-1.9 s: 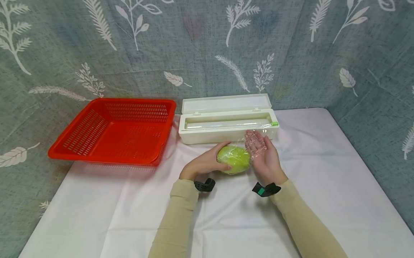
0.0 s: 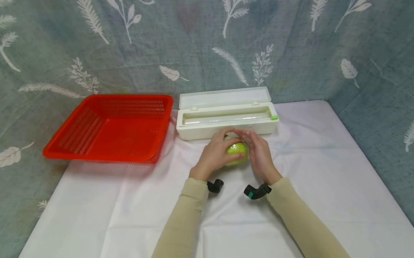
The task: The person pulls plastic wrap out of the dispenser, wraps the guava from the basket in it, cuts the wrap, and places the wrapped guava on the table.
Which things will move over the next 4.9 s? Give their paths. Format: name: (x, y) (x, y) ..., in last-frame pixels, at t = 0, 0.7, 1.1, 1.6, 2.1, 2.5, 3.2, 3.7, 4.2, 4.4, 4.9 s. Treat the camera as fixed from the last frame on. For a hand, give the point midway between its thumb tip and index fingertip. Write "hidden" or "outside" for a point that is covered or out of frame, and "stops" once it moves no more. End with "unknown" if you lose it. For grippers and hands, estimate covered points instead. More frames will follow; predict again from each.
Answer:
green guava in plastic wrap: (235, 152) (234, 151) (232, 151) (231, 152) (225, 151) (222, 150) stops
left hand: (235, 148) (232, 144) (228, 136) (229, 137) (220, 141) stops
right hand: (237, 130) (232, 131) (227, 136) (222, 142) (221, 143) (219, 143) (213, 147) (208, 152) (206, 157) (207, 161) (211, 159)

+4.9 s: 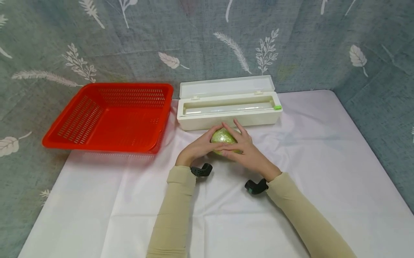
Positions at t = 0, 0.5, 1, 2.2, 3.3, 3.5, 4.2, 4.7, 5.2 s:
left hand: (218, 134) (218, 138) (220, 142) (222, 142) (222, 141) (222, 141) (222, 137) (220, 134) unknown
right hand: (212, 151) (228, 129) (221, 137) (222, 135) (220, 139) (220, 141) (223, 143) (228, 140) (233, 138)

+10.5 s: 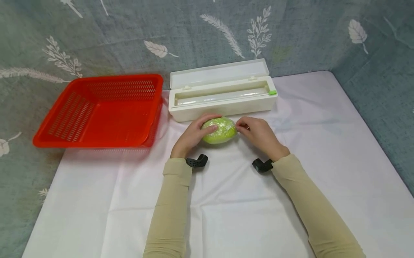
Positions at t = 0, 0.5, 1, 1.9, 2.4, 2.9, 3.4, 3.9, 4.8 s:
left hand: (211, 122) (211, 123) (212, 123) (210, 123) (211, 124) (211, 125) (211, 126) (211, 125) (197, 131)
right hand: (228, 129) (228, 127) (228, 127) (227, 130) (228, 131) (228, 131) (223, 122) (216, 126) (220, 127)

